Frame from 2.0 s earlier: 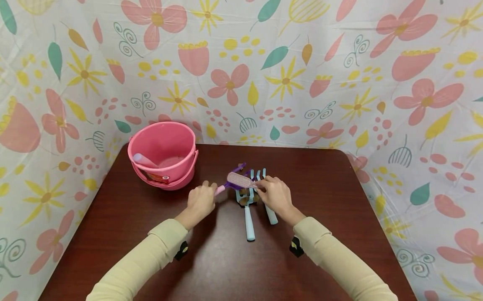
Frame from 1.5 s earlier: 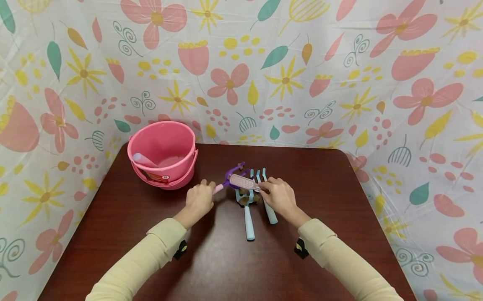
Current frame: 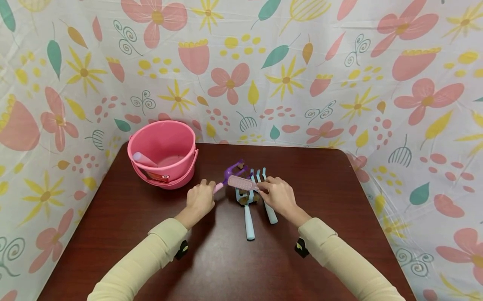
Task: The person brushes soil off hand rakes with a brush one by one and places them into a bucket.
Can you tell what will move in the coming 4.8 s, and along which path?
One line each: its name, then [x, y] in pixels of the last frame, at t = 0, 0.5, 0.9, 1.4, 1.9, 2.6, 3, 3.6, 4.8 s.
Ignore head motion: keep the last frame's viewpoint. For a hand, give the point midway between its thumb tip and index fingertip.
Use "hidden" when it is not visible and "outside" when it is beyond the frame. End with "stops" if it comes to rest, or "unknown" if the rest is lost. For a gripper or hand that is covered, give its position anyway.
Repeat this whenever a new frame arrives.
purple hand rake with pink handle: [223, 184] [222, 182] [219, 182] [213, 180] [208, 178] [219, 179] [223, 180] [232, 177] [239, 180]
pink brush: [245, 184] [249, 184] [254, 179] [256, 176] [259, 173] [263, 171] [263, 171] [259, 169] [248, 172]
left hand: [219, 194] [218, 192] [216, 192] [211, 189] [207, 188] [221, 189] [227, 191] [240, 190] [245, 192]
right hand: [266, 188] [270, 188] [275, 185] [277, 182] [279, 179] [281, 178] [282, 178] [278, 177] [266, 179]

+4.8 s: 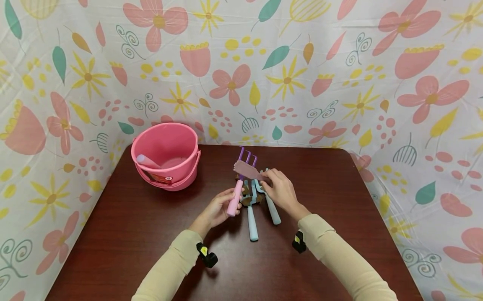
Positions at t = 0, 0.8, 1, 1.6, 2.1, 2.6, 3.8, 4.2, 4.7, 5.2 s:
purple hand rake with pink handle: [241, 181] [240, 185] [241, 186] [245, 193] [241, 189] [237, 182] [216, 169] [210, 159] [200, 150] [186, 141]
pink brush: [251, 172] [259, 166] [260, 165] [269, 160] [274, 164] [275, 166] [273, 170] stops
left hand: [247, 192] [245, 197] [246, 198] [248, 204] [245, 201] [240, 194] [215, 177] [207, 165] [195, 155] [179, 145]
right hand: [268, 179] [274, 174] [277, 172] [284, 168] [290, 173] [292, 175] [292, 178] stops

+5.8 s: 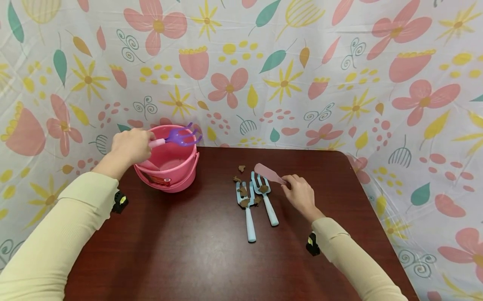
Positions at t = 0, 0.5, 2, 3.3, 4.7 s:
purple hand rake with pink handle: [165, 140] [157, 145] [166, 162] hidden [153, 166]
left hand: [159, 145] [151, 146] [170, 158] [171, 149] [216, 163]

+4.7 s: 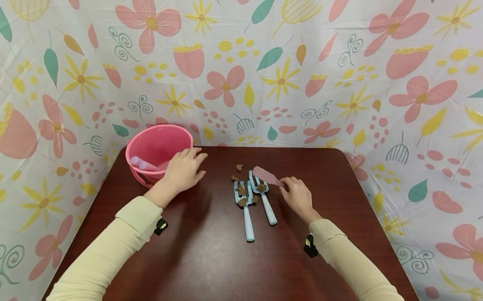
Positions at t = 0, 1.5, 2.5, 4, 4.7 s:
pink brush: [269, 177] [269, 178] [268, 179] [263, 180] [245, 186]
light blue hand rake: [246, 209] [246, 209] [242, 207] [234, 197] [239, 196]
left hand: [213, 163] [251, 210] [251, 222] [234, 208] [239, 205]
right hand: [288, 185] [288, 185] [287, 186] [283, 187] [265, 191]

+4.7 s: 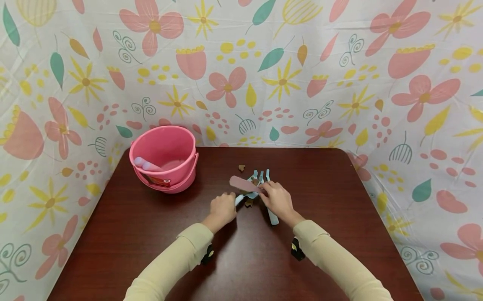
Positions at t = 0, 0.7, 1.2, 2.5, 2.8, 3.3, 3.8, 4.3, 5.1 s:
pink brush: [248, 186] [248, 186] [254, 185] [258, 183] [248, 183] [247, 183] [251, 181] [257, 180] [261, 187]
light blue hand rake: [241, 196] [237, 192] [232, 190] [224, 188] [229, 190] [233, 192] [232, 192] [227, 190] [222, 187]
left hand: [241, 205] [236, 202] [231, 201] [225, 198] [230, 200] [234, 202] [232, 203] [227, 201] [222, 197]
right hand: [267, 191] [268, 190] [276, 190] [279, 189] [268, 189] [266, 189] [271, 187] [275, 188] [281, 193]

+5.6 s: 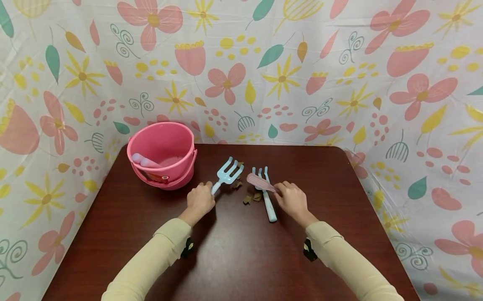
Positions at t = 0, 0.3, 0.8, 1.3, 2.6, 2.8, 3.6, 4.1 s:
pink brush: [263, 184] [254, 179] [242, 183] [244, 182] [264, 165] [266, 164] [259, 166] [246, 173]
light blue hand rake: [219, 183] [223, 185] [230, 186] [232, 187] [230, 186] [231, 185] [236, 177] [236, 179]
left hand: [220, 193] [224, 194] [231, 195] [233, 196] [232, 196] [234, 194] [245, 188] [244, 187]
right hand: [282, 190] [273, 187] [261, 189] [263, 188] [282, 172] [284, 173] [275, 176] [265, 180]

